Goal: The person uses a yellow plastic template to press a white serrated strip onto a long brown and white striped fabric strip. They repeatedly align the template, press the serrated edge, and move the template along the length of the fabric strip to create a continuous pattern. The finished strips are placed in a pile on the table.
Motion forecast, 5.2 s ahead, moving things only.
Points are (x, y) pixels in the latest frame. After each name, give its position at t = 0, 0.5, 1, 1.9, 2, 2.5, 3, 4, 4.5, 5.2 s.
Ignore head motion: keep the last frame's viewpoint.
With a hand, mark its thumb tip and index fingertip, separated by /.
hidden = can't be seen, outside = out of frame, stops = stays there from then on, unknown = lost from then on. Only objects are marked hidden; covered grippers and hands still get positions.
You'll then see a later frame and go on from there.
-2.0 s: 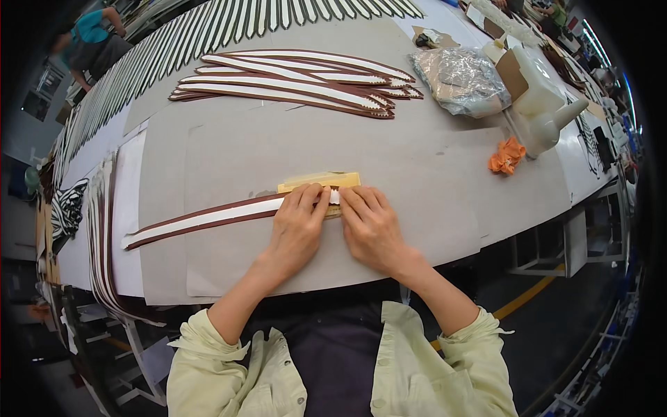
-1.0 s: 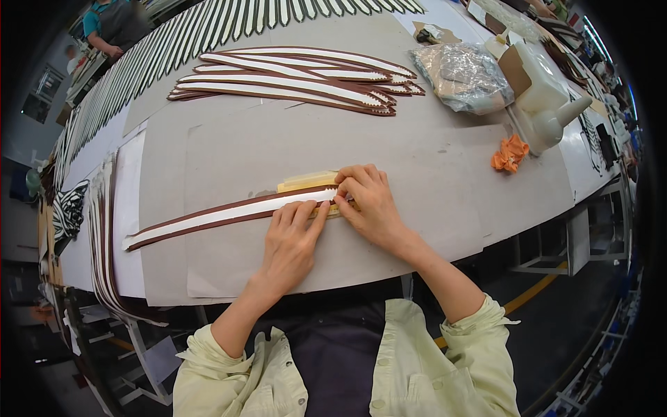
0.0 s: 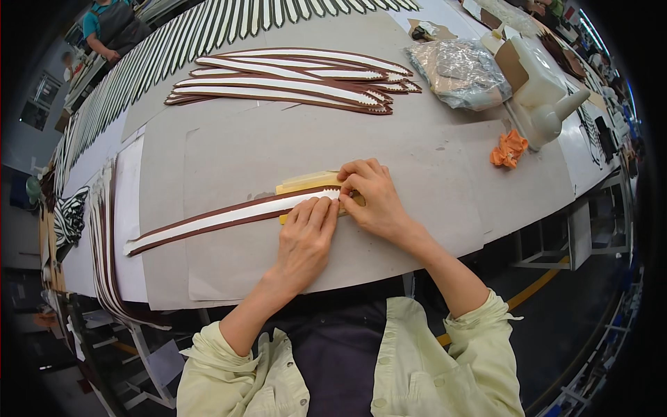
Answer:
brown and white fabric strip: (235, 215) (237, 214) (235, 216) (234, 215) (233, 215) (232, 215) (230, 217) (201, 212) (109, 184) (225, 222)
left hand: (322, 230)/(337, 198) (318, 229)/(342, 198) (320, 228)/(343, 195) (321, 220)/(343, 192) (321, 220)/(343, 193) (325, 213)/(345, 187) (306, 231)/(325, 201) (278, 178)/(271, 169) unknown
right hand: (345, 196)/(349, 196) (347, 192)/(349, 191) (371, 214)/(351, 193) (361, 213)/(353, 190) (358, 211)/(353, 190) (369, 218)/(360, 192) (354, 230)/(339, 205) (356, 222)/(345, 196) (284, 206)/(279, 184) (359, 203)/(358, 191)

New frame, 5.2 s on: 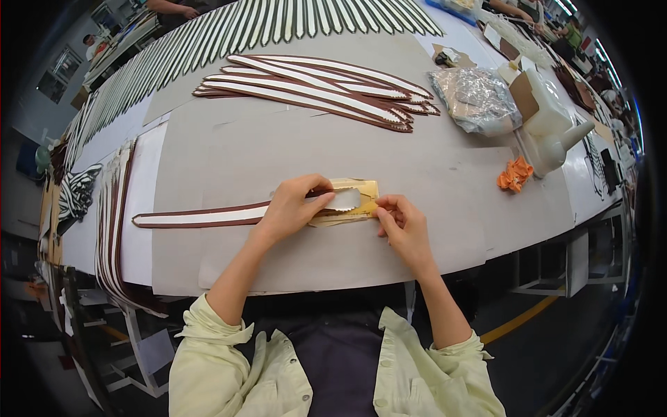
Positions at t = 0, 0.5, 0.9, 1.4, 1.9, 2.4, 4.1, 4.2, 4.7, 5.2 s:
brown and white fabric strip: (245, 215) (259, 207) (261, 205) (244, 208) (242, 213) (241, 209) stops
left hand: (330, 195)/(326, 189) (336, 196)/(334, 187) (335, 199)/(333, 190) (339, 219)/(337, 188) (337, 219)/(338, 190) (325, 211)/(341, 193) (355, 202)/(363, 191) (355, 202)/(363, 191) (345, 210)/(361, 193) (350, 213)/(356, 191)
right hand: (375, 211)/(375, 200) (364, 235)/(361, 209) (363, 239)/(362, 211) (367, 232)/(365, 205) (369, 228)/(368, 207) (371, 229)/(368, 209) (364, 221)/(361, 206) stops

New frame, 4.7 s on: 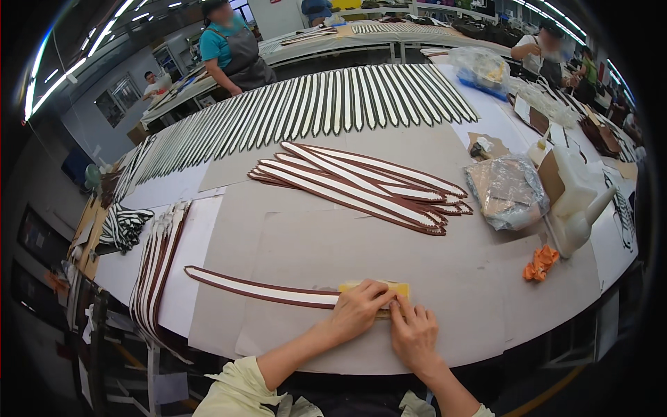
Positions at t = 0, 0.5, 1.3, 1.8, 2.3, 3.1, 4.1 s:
left hand: (378, 305)/(394, 291) (383, 308)/(390, 289) (380, 305)/(390, 293) (381, 312)/(392, 294) (380, 312)/(391, 298) (379, 309)/(384, 295) (368, 308)/(377, 291)
right hand: (399, 320)/(396, 302) (395, 319)/(393, 302) (395, 321)/(394, 304) (395, 322)/(395, 305) (393, 326)/(393, 306) (389, 325)/(390, 307) (378, 319)/(381, 306)

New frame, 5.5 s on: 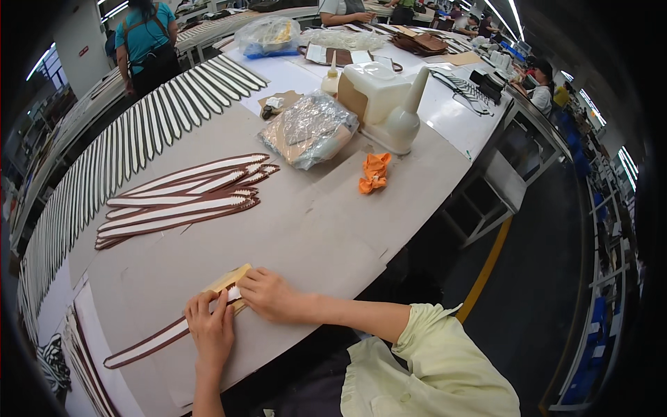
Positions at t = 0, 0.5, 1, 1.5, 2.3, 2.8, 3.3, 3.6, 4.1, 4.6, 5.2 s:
brown and white fabric strip: (173, 333) (180, 331) (181, 331) (182, 330) (182, 330) (184, 330) (185, 330) (184, 331) (186, 331) (181, 322) (194, 295)
left hand: (229, 310)/(222, 293) (254, 328)/(232, 304) (263, 321)/(239, 299) (265, 322)/(241, 298) (265, 320)/(247, 293) (269, 316)/(249, 290) (266, 313)/(249, 289) (264, 312)/(249, 288) (264, 312)/(250, 287) (227, 314)/(213, 297) (153, 335)/(146, 314)
right hand: (249, 302)/(247, 295) (245, 292)/(248, 289) (246, 293)/(249, 289) (247, 287)/(248, 282) (252, 284)/(255, 282) (266, 282)/(253, 277) (273, 298)/(256, 283) (274, 298)/(256, 280) (274, 297)/(255, 277) (275, 286)/(258, 276) (258, 258)/(247, 253)

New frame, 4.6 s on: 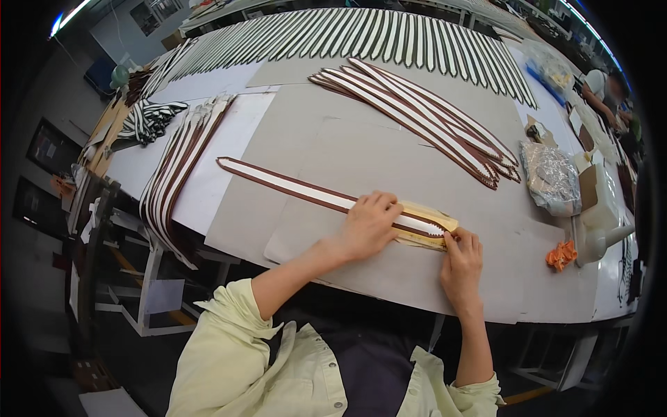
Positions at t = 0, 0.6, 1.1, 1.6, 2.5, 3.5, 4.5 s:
brown and white fabric strip: (328, 198) (361, 191) (400, 114) (404, 127) stops
brown and white fabric strip: hidden hidden hidden (182, 167) (278, 224) (351, 206) (349, 205)
left hand: (395, 235)/(400, 213) (304, 185)/(317, 165) (249, 157)/(249, 150) (191, 162)/(185, 159) (164, 207)/(171, 166) (415, 222)/(416, 214) (396, 234)/(409, 212)
right hand: (449, 254)/(447, 235) (463, 224)/(460, 212) (481, 176)/(481, 165) (451, 254)/(453, 242) (379, 220)/(371, 212) (423, 263)/(433, 241) (426, 260)/(438, 238)

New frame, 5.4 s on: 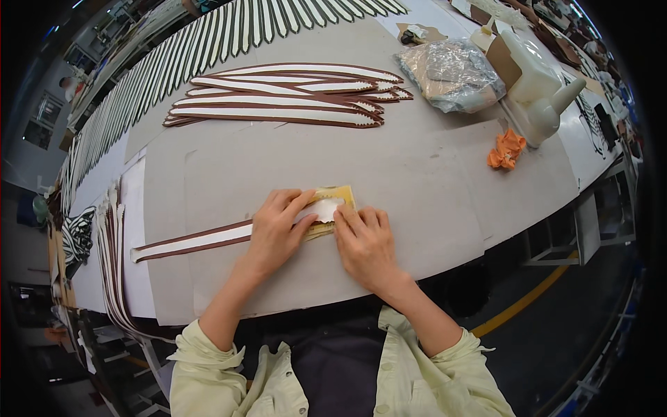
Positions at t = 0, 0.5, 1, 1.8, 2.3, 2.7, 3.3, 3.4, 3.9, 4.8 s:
left hand: (310, 216)/(314, 199) (326, 207)/(331, 198) (324, 206)/(329, 198) (313, 216)/(329, 202) (315, 218)/(326, 202) (312, 225)/(317, 201) (307, 229)/(319, 201) (308, 228)/(318, 201) (311, 225)/(311, 206) (309, 226)/(309, 209)

